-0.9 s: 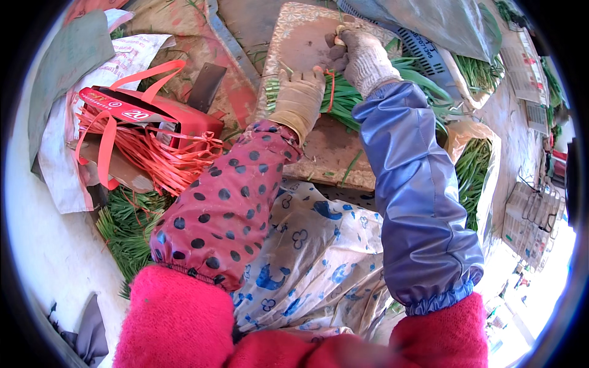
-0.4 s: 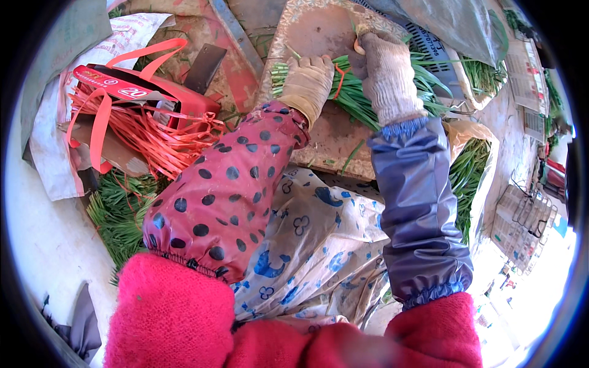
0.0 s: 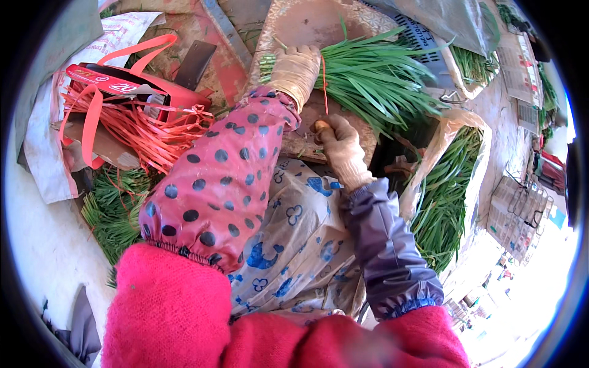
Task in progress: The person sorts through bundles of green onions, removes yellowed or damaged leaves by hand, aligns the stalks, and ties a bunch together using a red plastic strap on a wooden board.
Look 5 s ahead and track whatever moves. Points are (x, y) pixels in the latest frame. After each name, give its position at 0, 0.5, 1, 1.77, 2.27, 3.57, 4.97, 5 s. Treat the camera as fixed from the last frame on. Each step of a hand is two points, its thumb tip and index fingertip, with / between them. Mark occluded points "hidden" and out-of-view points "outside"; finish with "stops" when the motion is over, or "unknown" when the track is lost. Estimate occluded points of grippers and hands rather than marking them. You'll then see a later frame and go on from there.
tied bunch of green onions: (348, 75) (349, 70) (337, 83) (237, 169) (139, 223) (158, 222) hidden hidden
red plastic strap: (325, 90) (323, 97) (316, 98) (235, 175) (132, 307) hidden hidden hidden
red plastic strap: hidden hidden hidden hidden hidden hidden (195, 45) (210, 31)
left hand: (305, 79)/(312, 49) (294, 114)/(288, 49) (310, 164)/(296, 131) (317, 218)/(239, 98) (183, 327)/(78, 190) (154, 229)/(146, 227) (187, 56)/(183, 49) (200, 47)/(195, 40)
right hand: (317, 123)/(315, 126) (351, 100)/(361, 69) (365, 109)/(370, 71) (292, 298)/(239, 296) unknown

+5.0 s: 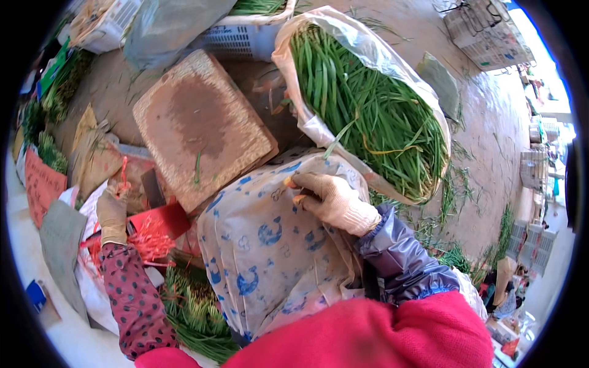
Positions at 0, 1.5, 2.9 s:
red plastic strap: (124, 175) (169, 114) (169, 114)
translucent plastic bag of green onions: (364, 106) (335, 76) (349, 101)
handful of loose green onions: hidden (307, 79) (378, 85)
left hand: (127, 186)/(124, 185) (274, 71)/(281, 59) (222, 88)/(224, 83)
right hand: (301, 198)/(295, 184) (272, 49)/(281, 48) (381, 59)/(378, 51)

